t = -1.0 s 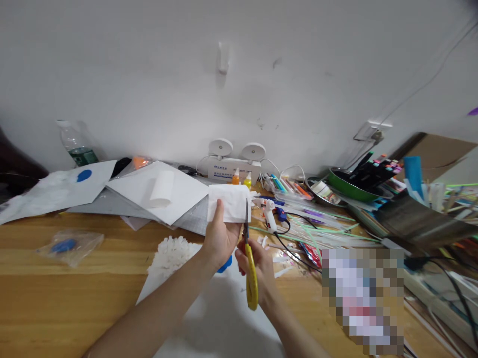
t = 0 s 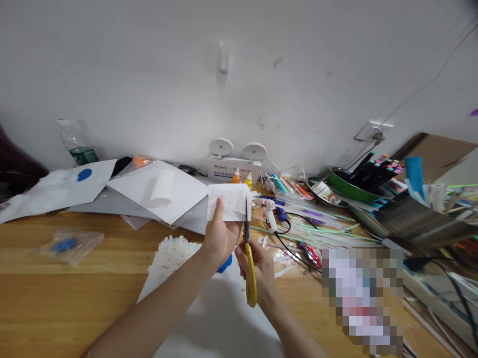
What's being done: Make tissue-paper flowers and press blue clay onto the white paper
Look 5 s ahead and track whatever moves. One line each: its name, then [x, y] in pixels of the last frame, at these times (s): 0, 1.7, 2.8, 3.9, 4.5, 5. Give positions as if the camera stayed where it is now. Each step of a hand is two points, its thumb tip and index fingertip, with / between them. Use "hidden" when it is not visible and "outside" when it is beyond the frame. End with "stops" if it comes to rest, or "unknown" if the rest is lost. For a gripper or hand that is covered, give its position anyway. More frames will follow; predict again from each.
white tissue paper sheet: [229, 202] [229, 203] [237, 208] [235, 206] [237, 209] [246, 211]
scissors with yellow and red handles: [247, 247] [248, 244] [254, 243] [255, 243] [255, 240] [264, 240]
left hand: [222, 197]/[232, 188] [223, 198]/[233, 190] [231, 204]/[246, 197] [229, 203]/[236, 192] [232, 205]/[242, 197] [240, 212]/[249, 199]
right hand: [236, 248]/[238, 254] [243, 243]/[242, 250] [249, 247]/[242, 250] [247, 244]/[246, 255] [255, 247]/[244, 256] [258, 244]/[249, 244]

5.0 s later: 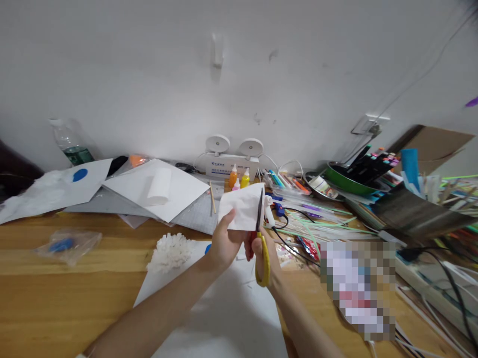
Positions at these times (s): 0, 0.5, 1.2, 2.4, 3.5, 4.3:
white tissue paper sheet: [241, 207] [238, 204] [232, 205] [235, 204] [232, 207] [231, 211]
left hand: [236, 208]/[245, 195] [216, 193]/[237, 184] [228, 195]/[233, 184] [232, 195]/[238, 187] [229, 194]/[236, 189] [231, 196]/[240, 191]

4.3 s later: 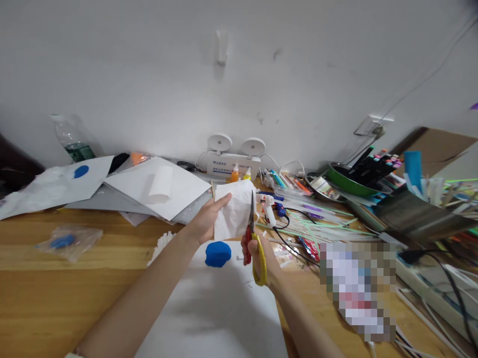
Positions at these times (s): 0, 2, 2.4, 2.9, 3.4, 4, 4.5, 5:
left hand: [233, 195]/[242, 190] [236, 199]/[244, 194] [240, 206]/[247, 201] [238, 201]/[246, 197] [238, 200]/[247, 196] [234, 196]/[244, 195] [233, 196]/[242, 194] [230, 194]/[239, 192]
right hand: [252, 242]/[243, 245] [253, 237]/[246, 244] [259, 237]/[249, 244] [256, 241]/[247, 247] [258, 240]/[252, 255] [257, 240]/[254, 254] [253, 239]/[249, 249] unknown

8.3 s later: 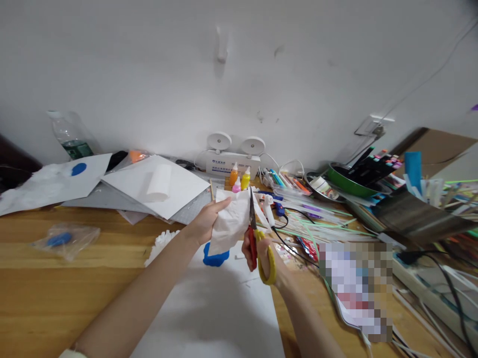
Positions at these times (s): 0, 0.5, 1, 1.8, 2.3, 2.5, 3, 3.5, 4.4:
white tissue paper sheet: [231, 221] [229, 222] [229, 223] [232, 223] [232, 226] [236, 235] [237, 214] [216, 189] [213, 186]
scissors with yellow and red handles: [256, 234] [256, 233] [259, 234] [260, 231] [268, 221] [271, 221] [284, 217] [247, 233] [245, 238]
left hand: [232, 201]/[242, 200] [234, 201]/[248, 205] [234, 204]/[246, 206] [236, 204]/[247, 205] [238, 207]/[246, 209] [245, 214]/[248, 216] [241, 206]/[245, 205] [212, 181]/[215, 179] [209, 178]/[215, 173]
right hand: [268, 241]/[251, 254] [269, 243]/[249, 250] [268, 243]/[253, 249] [265, 237]/[252, 247] [269, 222]/[256, 234] [255, 224]/[262, 234] [277, 216]/[266, 220] [242, 246]/[236, 245] [244, 250]/[233, 249]

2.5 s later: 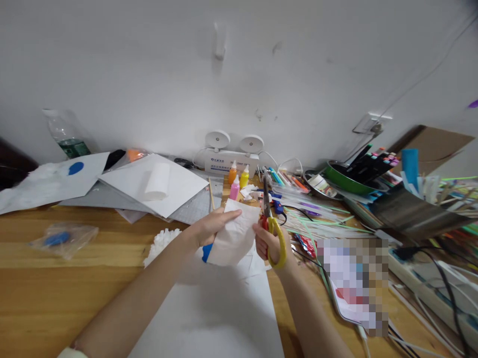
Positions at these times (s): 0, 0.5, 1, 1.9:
white tissue paper sheet: [235, 233] [235, 212] [214, 187] [211, 184]
scissors with yellow and red handles: [269, 219] [282, 214] [245, 230] [243, 236]
left hand: [243, 212]/[246, 214] [239, 204]/[243, 203] [209, 179]/[212, 177] [207, 176]/[213, 171]
right hand: [253, 222]/[260, 232] [274, 213]/[264, 218] [241, 243]/[235, 242] [242, 247]/[231, 247]

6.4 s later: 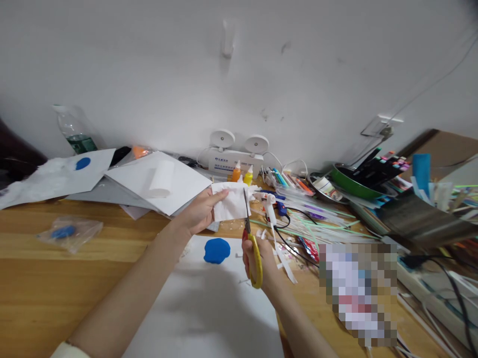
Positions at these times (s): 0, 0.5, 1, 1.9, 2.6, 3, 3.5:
white tissue paper sheet: [230, 201] [226, 204] [232, 207] [233, 209] [231, 204] [230, 204] [229, 211]
left hand: [231, 191]/[239, 188] [228, 186]/[242, 188] [236, 195]/[241, 193] [236, 201]/[244, 197] [228, 188]/[238, 186] [228, 188]/[239, 185] [229, 193]/[239, 192]
right hand: [243, 239]/[246, 257] [247, 243]/[236, 250] [256, 241]/[234, 247] [254, 247]/[244, 255] [251, 245]/[241, 256] [245, 239]/[243, 256] [250, 246]/[233, 252]

